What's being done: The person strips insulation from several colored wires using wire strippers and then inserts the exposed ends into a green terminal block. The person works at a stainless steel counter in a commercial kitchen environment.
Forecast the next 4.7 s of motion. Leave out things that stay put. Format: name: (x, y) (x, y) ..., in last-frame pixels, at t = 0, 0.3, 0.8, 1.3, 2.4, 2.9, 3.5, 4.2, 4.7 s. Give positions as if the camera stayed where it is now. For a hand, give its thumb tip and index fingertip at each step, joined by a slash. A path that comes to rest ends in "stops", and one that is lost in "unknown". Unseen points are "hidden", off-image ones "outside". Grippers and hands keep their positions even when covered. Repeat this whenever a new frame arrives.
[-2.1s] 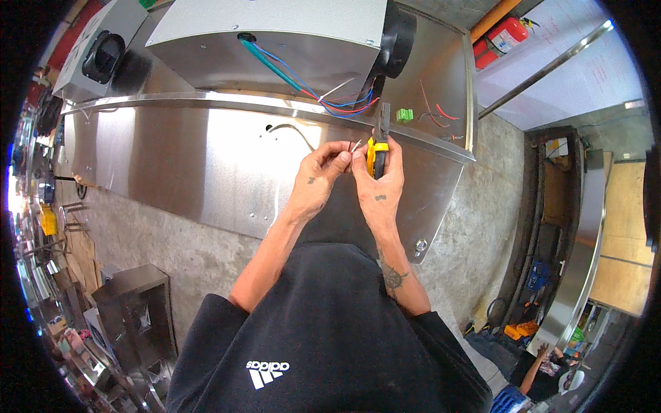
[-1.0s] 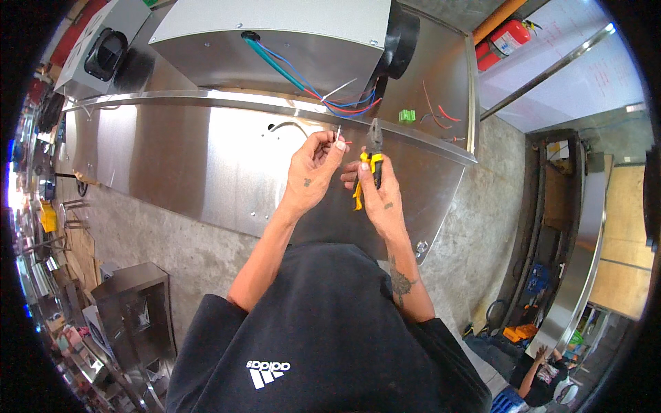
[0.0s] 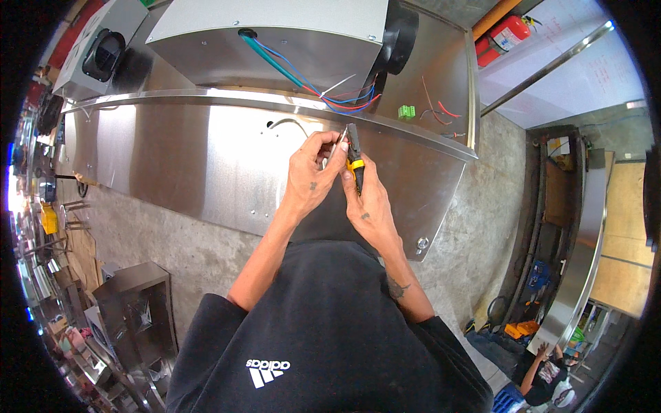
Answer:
yellow and black wire strippers: (355, 163) (353, 165) (351, 166) (350, 165) (351, 166) (350, 165) (349, 168) (338, 175) (349, 165)
white multi-wire cable: (324, 160) (324, 161) (322, 160) (322, 161) (321, 157) (320, 156) (319, 166) (309, 151) (307, 146)
left hand: (344, 147)/(341, 139) (344, 149)/(340, 142) (341, 149)/(336, 144) (341, 148)/(335, 144) (343, 155)/(335, 145) (340, 155)/(333, 144) (343, 164)/(332, 157) (332, 149)/(309, 162) (332, 142)/(303, 154)
right hand: (348, 173)/(358, 156) (347, 173)/(356, 155) (343, 173)/(353, 156) (341, 173)/(352, 155) (339, 174)/(344, 161) (338, 175)/(342, 165) (340, 179)/(348, 166) (331, 183)/(336, 173) (338, 173)/(343, 163)

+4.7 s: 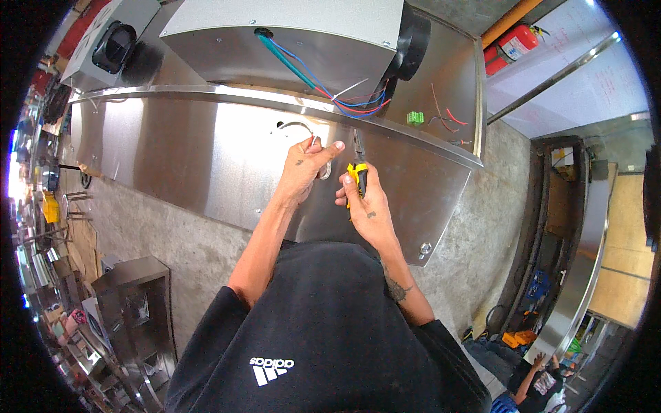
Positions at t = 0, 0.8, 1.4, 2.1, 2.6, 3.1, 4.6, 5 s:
yellow and black wire strippers: (358, 168) (429, 130) (459, 110) (452, 107) stops
green terminal block: (415, 118) (415, 118) (415, 118) (376, 165) (358, 160) (360, 164) (368, 162) (361, 162)
left hand: (341, 145)/(312, 155) (334, 153)/(315, 152) (331, 152)/(336, 151) (319, 144)/(325, 141) (320, 148)/(325, 143) (334, 152)/(330, 144) (333, 146)/(336, 142) (346, 154)/(345, 146)
right hand: (346, 176)/(351, 166) (414, 130)/(417, 125) (442, 114)/(454, 104) (360, 151)/(357, 154) (333, 145)/(332, 141) (341, 148)/(341, 143) (348, 147)/(347, 145) (335, 150)/(338, 144)

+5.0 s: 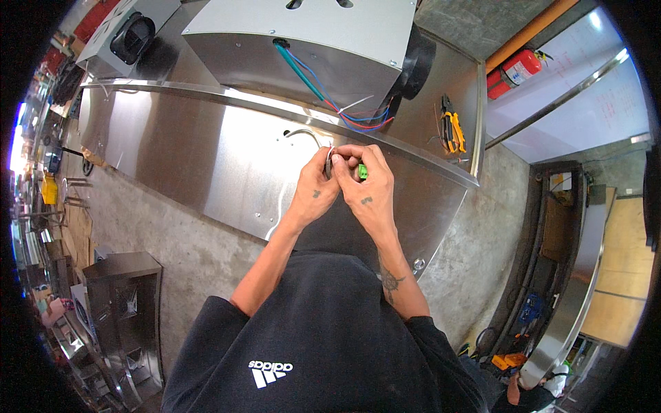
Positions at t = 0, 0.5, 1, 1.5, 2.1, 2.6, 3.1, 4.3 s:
green terminal block: (362, 171) (367, 169) (378, 174) (367, 160) stops
white multi-wire cable: (323, 153) (325, 152) (324, 156) (327, 162) stops
right hand: (338, 159)/(342, 154) (343, 160)/(348, 156) (361, 164)/(360, 159) (366, 164)/(368, 150) stops

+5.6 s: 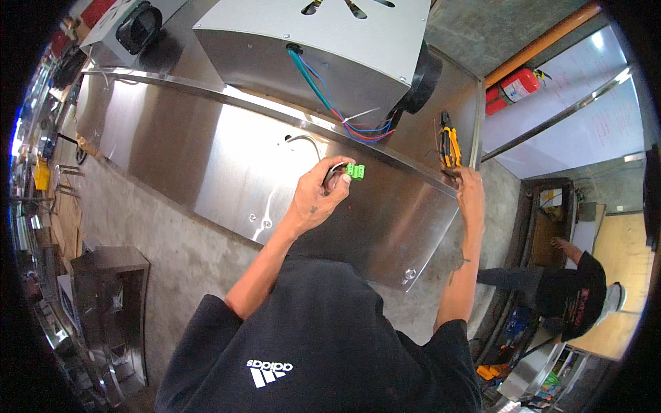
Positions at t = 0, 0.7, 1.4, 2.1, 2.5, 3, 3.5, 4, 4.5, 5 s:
green terminal block: (355, 171) (357, 177) (358, 177) (372, 183) (377, 189) (382, 196) (363, 184) stops
white multi-wire cable: (319, 159) (323, 162) (324, 163) (330, 166) (331, 170) (335, 175) (323, 163) stops
small black screwdriver: (452, 173) (402, 170) (385, 168) (393, 178) (401, 186) (401, 200) (385, 189) stops
left hand: (349, 178)/(349, 162) (350, 184)/(351, 168) (353, 186)/(353, 168) (368, 194)/(369, 177) (374, 199)/(375, 181) (373, 204)/(375, 187) (357, 193)/(360, 175) (355, 193)/(357, 174) stops
right hand: (462, 181)/(458, 170) (386, 178)/(413, 148) (371, 177)/(393, 147) (391, 182)/(394, 168) (401, 188)/(402, 182) (401, 201)/(400, 193) (380, 195)/(383, 186) (375, 188)/(383, 186) stops

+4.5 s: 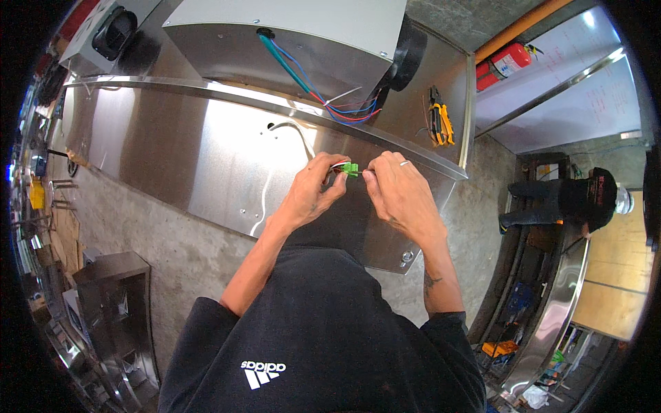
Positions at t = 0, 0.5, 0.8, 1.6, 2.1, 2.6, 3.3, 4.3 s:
right hand: (365, 176)/(376, 173) (368, 176)/(377, 172) (371, 177)/(380, 173) (373, 175)/(382, 174) (367, 178)/(379, 177) (367, 181)/(376, 174) (370, 185)/(377, 180) (379, 178)/(382, 184)

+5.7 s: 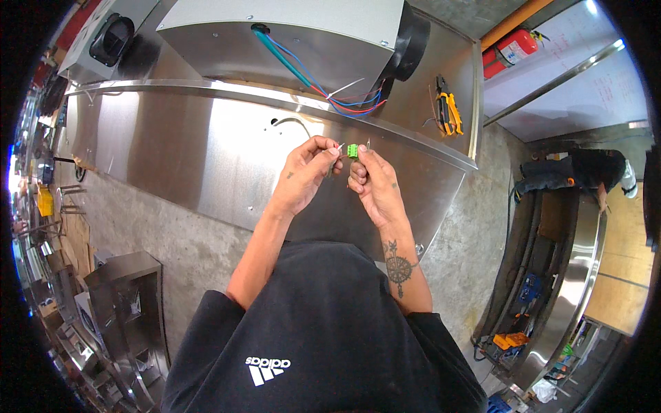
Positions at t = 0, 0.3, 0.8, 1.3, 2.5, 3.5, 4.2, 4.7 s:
left hand: (334, 151)/(336, 149) (324, 145)/(329, 142) (321, 141)/(327, 138) (331, 144)/(335, 138) (336, 156)/(334, 150) (340, 155)/(329, 143) (337, 171)/(350, 144) (336, 164)/(340, 139)
right hand: (363, 147)/(357, 156) (363, 143)/(351, 150) (363, 141)/(344, 149) (361, 141)/(348, 147) (355, 142)/(353, 148) (356, 145)/(351, 152) (349, 154)/(345, 159) (367, 155)/(361, 151)

